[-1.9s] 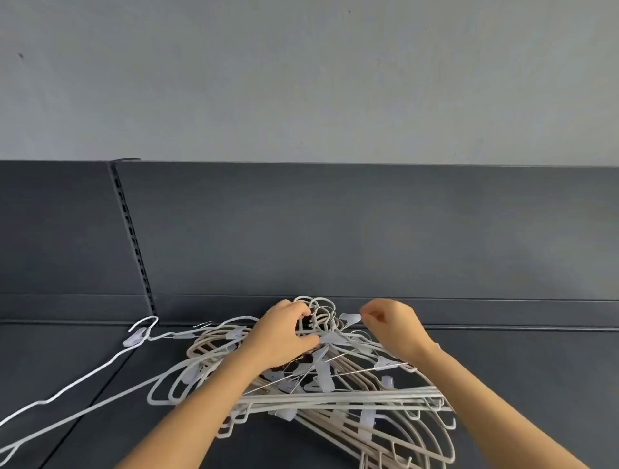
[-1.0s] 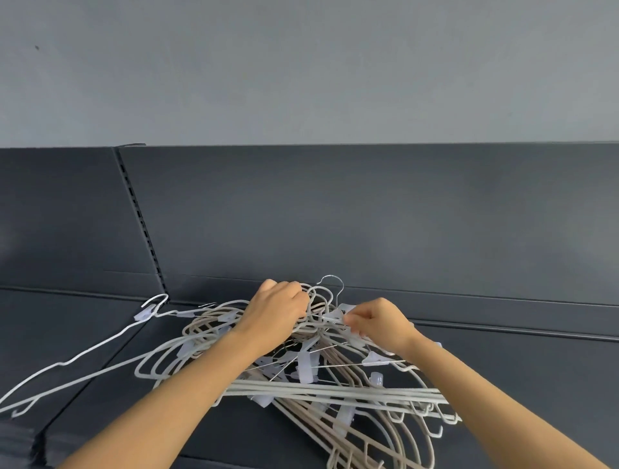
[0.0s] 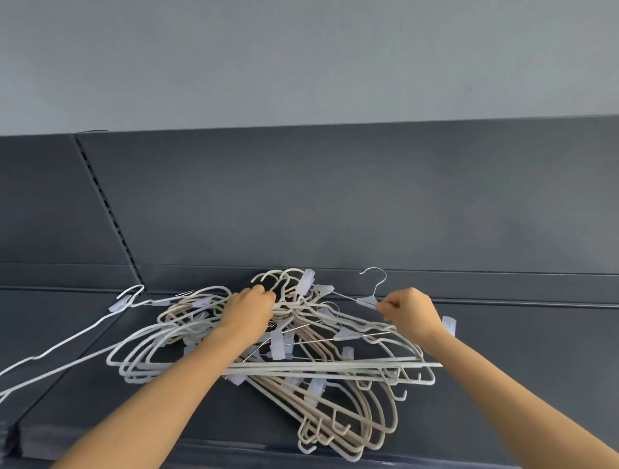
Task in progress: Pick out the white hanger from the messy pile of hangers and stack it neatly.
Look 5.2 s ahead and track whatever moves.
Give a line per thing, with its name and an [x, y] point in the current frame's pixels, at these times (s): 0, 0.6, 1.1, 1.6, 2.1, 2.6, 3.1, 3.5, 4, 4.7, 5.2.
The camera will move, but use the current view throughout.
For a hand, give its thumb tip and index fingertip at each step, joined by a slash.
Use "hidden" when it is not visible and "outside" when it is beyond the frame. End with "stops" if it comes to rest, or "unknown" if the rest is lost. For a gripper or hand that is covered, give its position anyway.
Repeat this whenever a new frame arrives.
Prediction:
pair of white hangers: [276, 338] [277, 328] [268, 312] [309, 312] [455, 329] [606, 361] [608, 378] [602, 382] [552, 364] stops
metal clip hanger: [369, 302] [383, 283] [394, 307] [398, 326] stops
left hand: [263, 306]/[266, 302] [288, 297]/[271, 292] [257, 269]/[242, 272] [297, 266]/[282, 269] [444, 277]/[424, 280] [530, 314]/[523, 284] [503, 345]/[512, 303] [460, 345]/[467, 303] [367, 338]/[371, 300] [255, 342]/[257, 308] [232, 313]/[246, 311]
right hand: [382, 304]/[391, 319] [399, 288]/[402, 306] [407, 313]/[421, 332] [436, 290]/[440, 305] [486, 405]/[500, 301] outside outside [615, 444]/outside [446, 354]/[452, 316] [330, 342]/[328, 318] [343, 337]/[340, 342]

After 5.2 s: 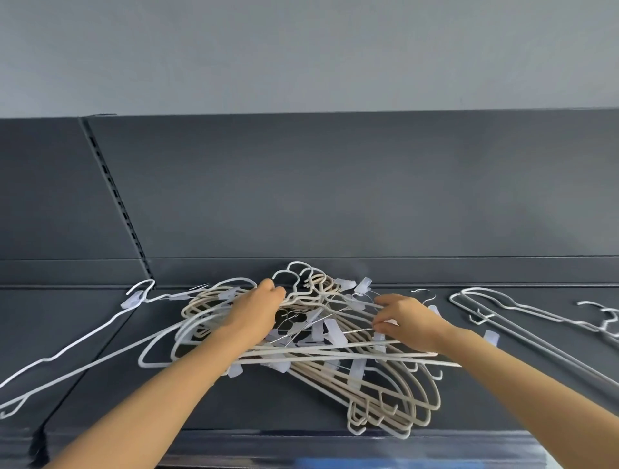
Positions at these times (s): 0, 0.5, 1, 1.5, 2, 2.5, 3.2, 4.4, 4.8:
bunch of white hangers: [300, 331] [303, 314] [307, 303] [326, 296] [350, 279] [320, 286] [287, 313] [290, 284] [290, 289]
metal clip hanger: hidden hidden hidden hidden hidden hidden [394, 342] [411, 299] [420, 303]
left hand: [262, 305]/[275, 302] [259, 284]/[270, 281] [260, 273]/[258, 280] [286, 264]/[296, 258] [311, 243]/[312, 250] [278, 244]/[272, 262] [260, 266]/[228, 282] [245, 237]/[239, 267] [246, 239]/[232, 269]
right hand: [376, 323]/[372, 328] [377, 297]/[367, 283] [392, 281]/[379, 280] [451, 272]/[420, 267] [489, 246]/[478, 250] [449, 250]/[443, 255] [402, 337]/[378, 348] [379, 296]/[380, 298] [384, 288]/[383, 288]

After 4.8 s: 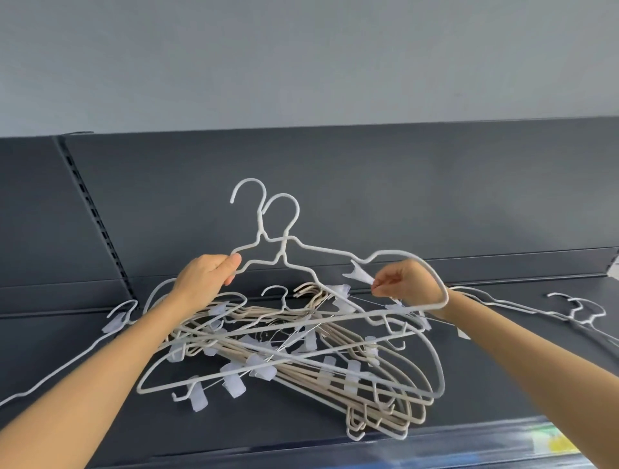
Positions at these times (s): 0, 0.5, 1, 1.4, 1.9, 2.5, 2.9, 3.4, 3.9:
bunch of white hangers: [280, 300] [238, 312] [212, 322] [229, 310] [249, 294] [343, 288] [482, 296] [610, 310] outside
metal clip hanger: [406, 305] [388, 301] hidden hidden hidden [394, 309] stops
left hand: [236, 253]/[223, 283] [191, 270]/[176, 302] [167, 282]/[156, 319] [185, 271]/[170, 306] [206, 251]/[193, 285] [301, 241]/[290, 270] [420, 244]/[402, 272] [530, 257]/[507, 284] [551, 251]/[531, 274]
right hand: [374, 293]/[373, 293] [358, 293]/[352, 289] [337, 362]/[313, 313] [331, 343]/[319, 280] [359, 334]/[352, 265] [441, 350]/[455, 279] [571, 366]/[586, 300] outside outside

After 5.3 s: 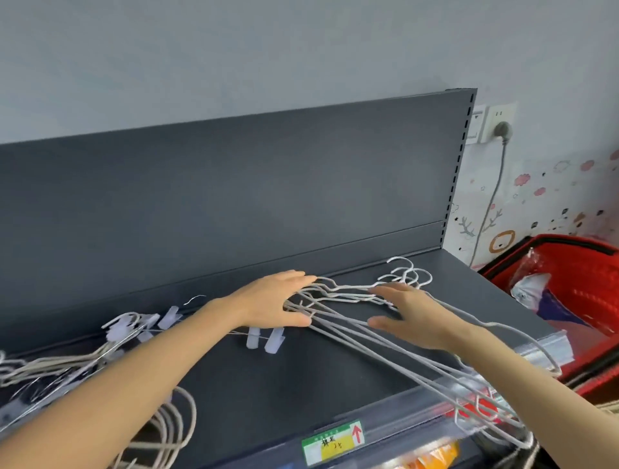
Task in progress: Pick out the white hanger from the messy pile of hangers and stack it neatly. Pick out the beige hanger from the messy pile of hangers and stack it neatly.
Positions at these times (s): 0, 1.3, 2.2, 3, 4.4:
bunch of white hangers: [397, 324] outside stops
metal clip hanger: hidden [185, 330] [185, 330] [185, 330] [102, 350]
bunch of beige hangers: [92, 396] [92, 396] [92, 396] [104, 374] [102, 402]
left hand: [310, 317]/[317, 273] outside outside outside outside
right hand: [366, 319]/[365, 284] outside outside outside [149, 358]/[148, 360]

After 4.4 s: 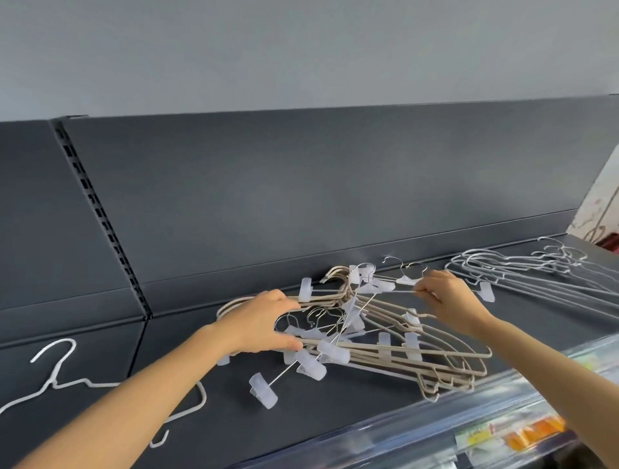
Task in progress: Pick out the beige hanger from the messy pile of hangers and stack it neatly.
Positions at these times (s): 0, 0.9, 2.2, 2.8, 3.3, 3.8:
metal clip hanger: [406, 281] [426, 277] stops
metal clip hanger: [343, 324] [343, 324] [343, 324] [343, 324] [343, 324] [368, 314]
bunch of beige hangers: [353, 334] [344, 336] [340, 328] [339, 316] [335, 318] [327, 318]
left hand: [304, 341]/[304, 300] [307, 327]/[299, 305] [296, 333]/[291, 280] [300, 301]/[291, 278] [309, 306]/[302, 322] [306, 312]/[290, 321]
right hand: [422, 294]/[416, 296] [362, 302]/[338, 281] [400, 274]/[389, 269] [409, 308]/[425, 314] [404, 314]/[411, 329] [379, 310]/[361, 300]

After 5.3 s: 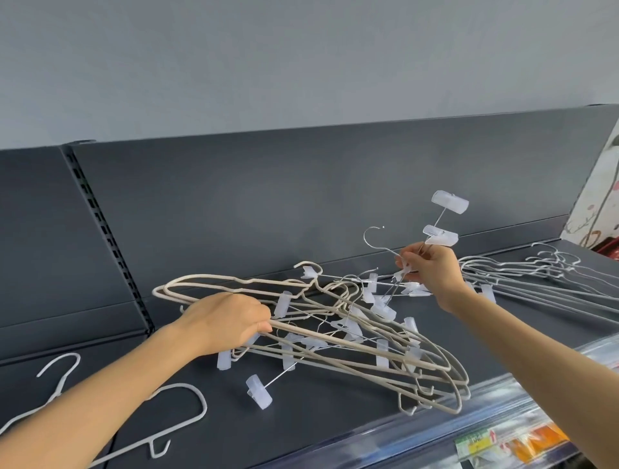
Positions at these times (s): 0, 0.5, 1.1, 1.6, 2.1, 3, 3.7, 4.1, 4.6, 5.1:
metal clip hanger: [406, 268] [399, 276] [402, 284] [400, 301] [410, 326] [437, 339] [436, 324] [436, 324] [436, 324] hidden
bunch of beige hangers: [309, 319] [311, 315] [314, 316] [306, 322] [303, 327] [306, 337] [305, 341] [303, 339] [313, 329] [320, 321]
left hand: [269, 316]/[251, 326] [283, 313]/[268, 323] [276, 346]/[271, 344] [274, 322]/[255, 343] [263, 329]/[249, 343] [266, 332]/[248, 346] [262, 342]/[243, 354] [254, 357]/[230, 360] [267, 361]/[276, 289] [278, 354]/[281, 266]
right hand: [406, 257]/[401, 260] [390, 270]/[387, 271] [402, 282]/[391, 284] [378, 322]/[386, 290] [404, 317]/[384, 309] [432, 325]/[410, 333] [367, 339]/[368, 336] [375, 321]/[380, 334] [391, 311]/[395, 320] [394, 299]/[388, 305]

